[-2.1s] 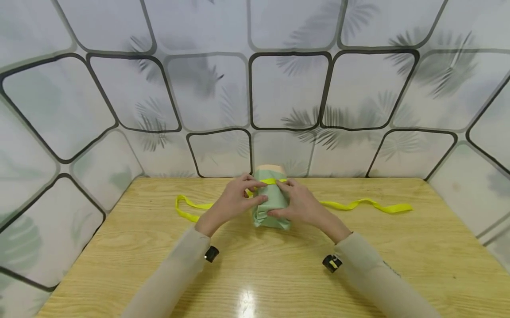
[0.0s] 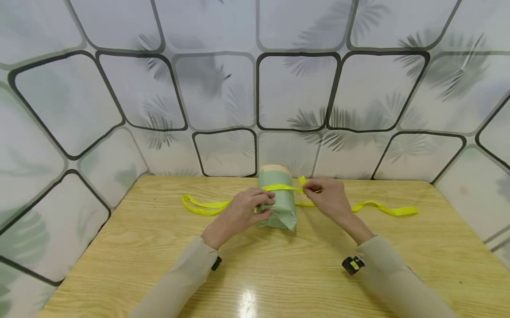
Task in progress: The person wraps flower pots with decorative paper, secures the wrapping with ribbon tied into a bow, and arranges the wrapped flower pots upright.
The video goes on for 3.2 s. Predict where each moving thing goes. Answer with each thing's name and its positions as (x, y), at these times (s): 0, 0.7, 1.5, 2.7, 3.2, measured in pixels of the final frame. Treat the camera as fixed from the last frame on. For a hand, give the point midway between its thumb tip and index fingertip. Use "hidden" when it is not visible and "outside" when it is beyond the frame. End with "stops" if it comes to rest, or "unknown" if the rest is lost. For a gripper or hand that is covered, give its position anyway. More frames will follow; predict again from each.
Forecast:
yellow ribbon: (276, 187) (275, 186) (276, 186) (277, 186) (289, 193)
right hand: (303, 189) (322, 190) (346, 196) (381, 207) (398, 217)

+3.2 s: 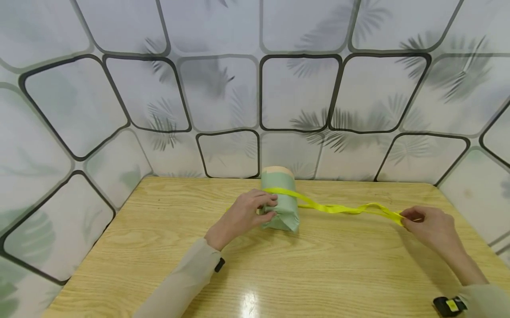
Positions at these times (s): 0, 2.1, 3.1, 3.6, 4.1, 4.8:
yellow ribbon: (292, 193) hidden hidden hidden (316, 206) (307, 204)

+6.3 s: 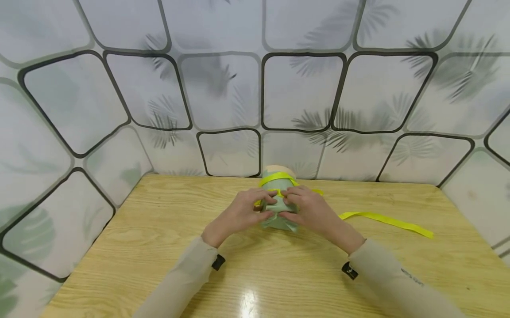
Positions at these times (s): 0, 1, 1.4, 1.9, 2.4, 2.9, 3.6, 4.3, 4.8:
left hand: (274, 211) (265, 180) (245, 175) (225, 180) (202, 183) (186, 186) (173, 192) (133, 198) (227, 191)

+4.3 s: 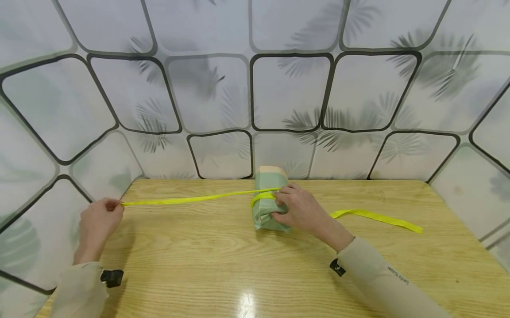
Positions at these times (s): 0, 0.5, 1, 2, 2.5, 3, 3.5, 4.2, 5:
flower pot wrapped in green paper: (270, 199) (269, 199) (271, 199) (272, 200) (275, 219) stops
yellow ribbon: (265, 194) (265, 194) (269, 195) (271, 195) (275, 210) (275, 209) stops
left hand: (122, 204) (219, 193) (269, 198) (266, 202) (268, 217) (269, 216) (273, 215) (275, 212) (276, 209)
right hand: (273, 210) (274, 212) (273, 213) (278, 193) (283, 210) (283, 206) (284, 205) (280, 203) (286, 209)

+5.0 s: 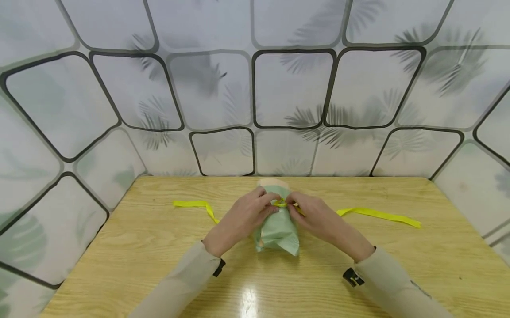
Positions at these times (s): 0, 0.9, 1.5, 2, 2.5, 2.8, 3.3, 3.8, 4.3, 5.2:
left hand: (278, 206) (273, 203) (263, 208) stops
right hand: (288, 206) (286, 209) (295, 222) (296, 215) (303, 223) (307, 213) (311, 206) (308, 205) (309, 211) (334, 210)

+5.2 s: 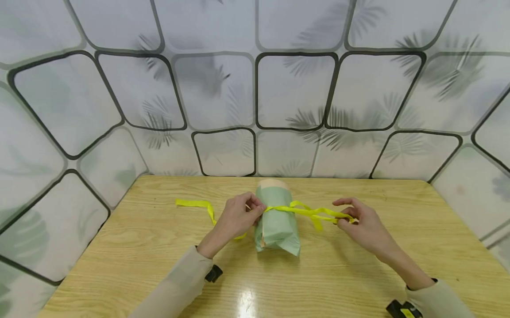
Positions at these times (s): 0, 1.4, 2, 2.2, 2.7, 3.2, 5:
right hand: (334, 211) (360, 198) (355, 201) (351, 207) (358, 211) (373, 202) unknown

